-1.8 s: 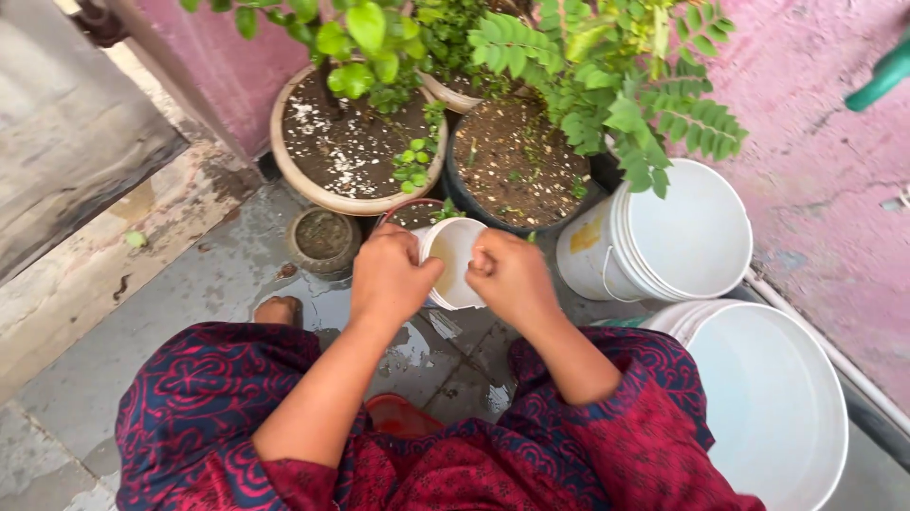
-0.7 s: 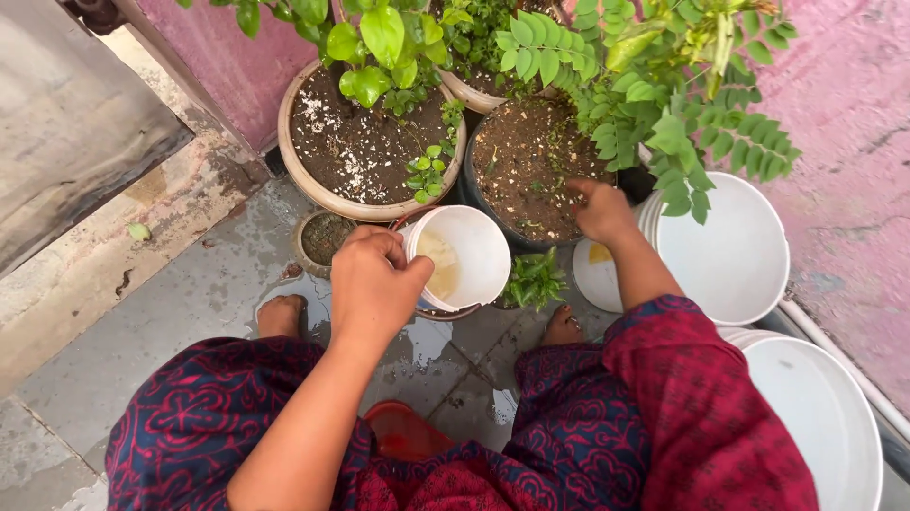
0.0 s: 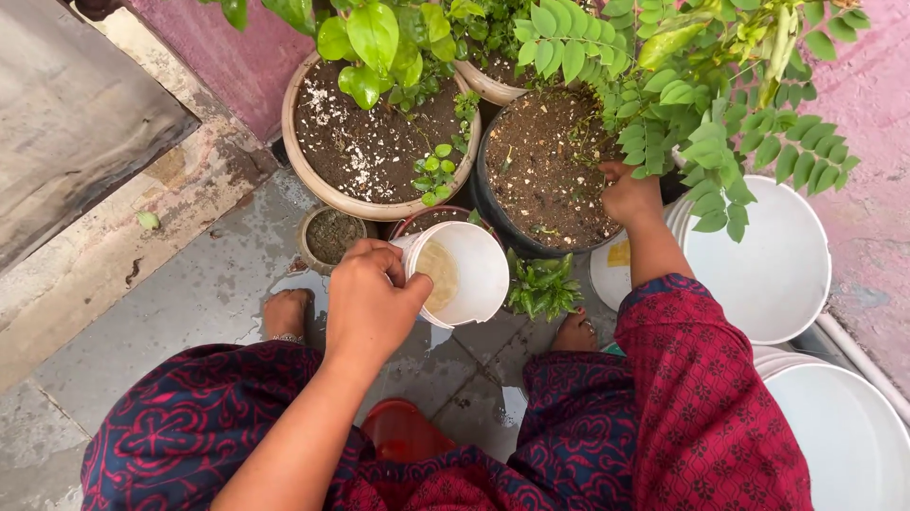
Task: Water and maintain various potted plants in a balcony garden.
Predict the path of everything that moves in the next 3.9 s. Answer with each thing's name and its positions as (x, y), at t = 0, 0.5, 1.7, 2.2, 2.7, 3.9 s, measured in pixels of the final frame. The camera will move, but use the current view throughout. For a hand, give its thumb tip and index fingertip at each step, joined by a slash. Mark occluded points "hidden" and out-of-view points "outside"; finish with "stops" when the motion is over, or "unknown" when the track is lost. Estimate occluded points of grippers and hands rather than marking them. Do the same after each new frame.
small white paint bucket with blue label: (454, 274) (473, 277) (508, 335) (516, 341) (498, 312) (472, 320)
left hand: (419, 280)/(397, 292) (441, 279)/(418, 290) (482, 318)/(459, 316) (487, 321)/(465, 317) (495, 326)/(472, 303) (424, 291)/(410, 284)
right hand: (612, 190)/(604, 170) (623, 200)/(612, 194) (478, 328)/(476, 317) (464, 312)/(463, 301) (464, 312)/(463, 281) (504, 359)/(485, 349)

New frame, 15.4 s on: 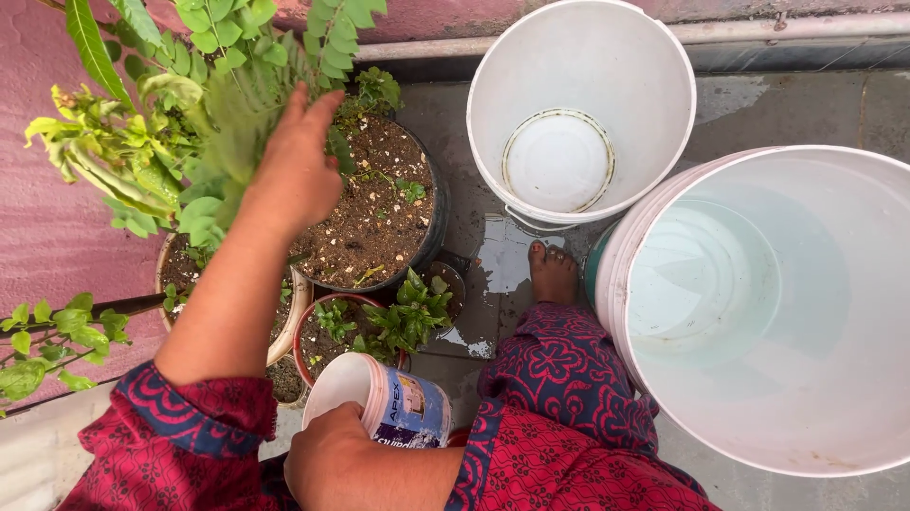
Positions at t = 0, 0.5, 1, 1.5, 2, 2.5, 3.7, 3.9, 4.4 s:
small white paint bucket with blue label: hidden hidden (380, 402) (335, 401) (345, 418) (327, 426) (287, 441) (318, 463) (257, 428)
left hand: (321, 172)/(338, 90) (380, 262)/(419, 192) (288, 384)/(271, 360) (303, 403)/(303, 374) (307, 433)/(307, 384) (301, 428)/(299, 383) (252, 440)/(235, 406) (281, 451)/(273, 410) (223, 436)/(210, 397)

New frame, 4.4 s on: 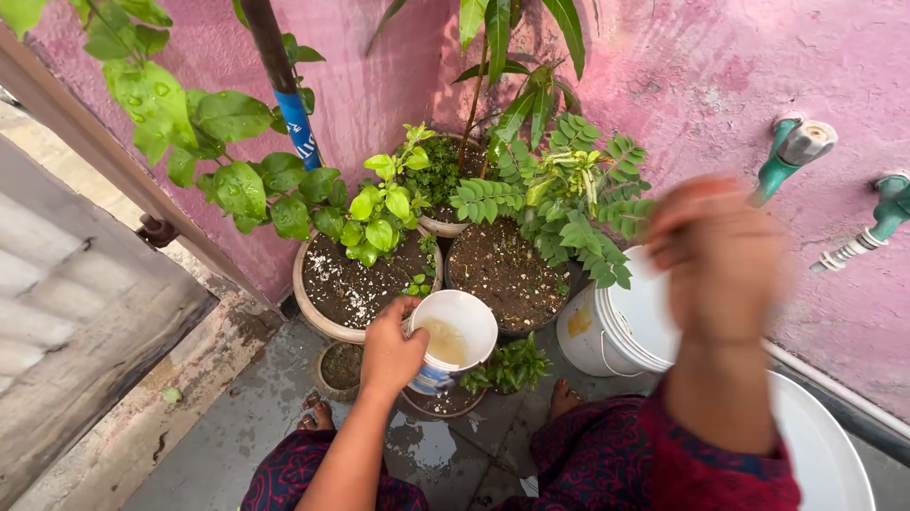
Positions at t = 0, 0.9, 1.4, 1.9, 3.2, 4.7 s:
small white paint bucket with blue label: (446, 341) (460, 376) (454, 347) (466, 358) (423, 344) (394, 368)
left hand: (424, 332)/(421, 304) (460, 351)/(468, 329) (433, 330)/(432, 306) (457, 339)/(461, 315) (407, 339)/(406, 302) (377, 358)/(385, 325)
right hand: (700, 203)/(661, 225) (481, 352)/(478, 353) (645, 183)/(651, 170) (473, 361)/(458, 351) (438, 338)/(429, 331) (396, 48)/(364, 40)

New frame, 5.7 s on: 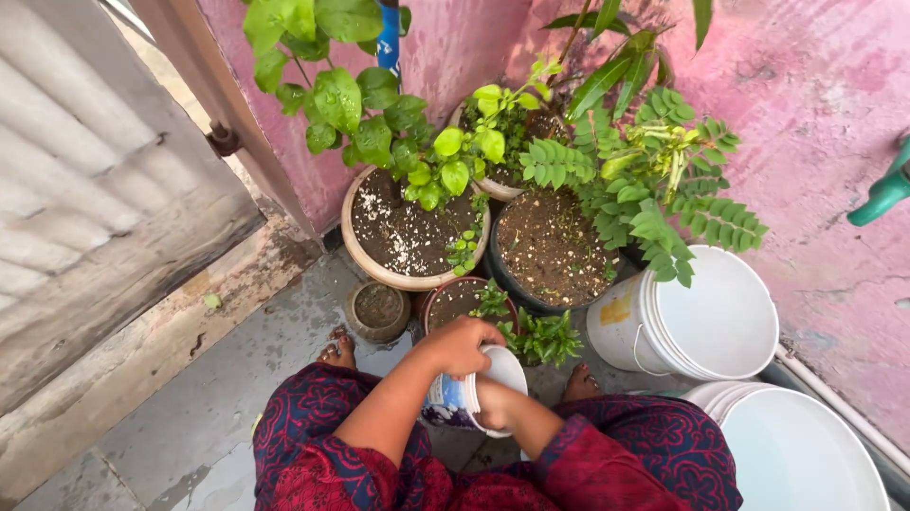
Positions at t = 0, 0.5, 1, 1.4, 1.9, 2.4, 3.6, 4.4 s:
small white paint bucket with blue label: (475, 389) (491, 316) (490, 327) (475, 355) (485, 373) (476, 358) (487, 380) (467, 349)
left hand: (478, 363)/(500, 346) (467, 300)/(475, 270) (479, 310)/(488, 281) (476, 320)/(492, 301) (482, 338)/(502, 325) (469, 323)/(489, 308) (486, 354)/(507, 344) (456, 321)/(466, 299)
right hand: (448, 372)/(438, 375) (735, 108)/(707, 116) (478, 331)/(472, 317) (485, 332)/(481, 338) (453, 365)/(445, 349) (501, 314)/(499, 314) (461, 354)/(457, 344) (715, 85)/(709, 61)

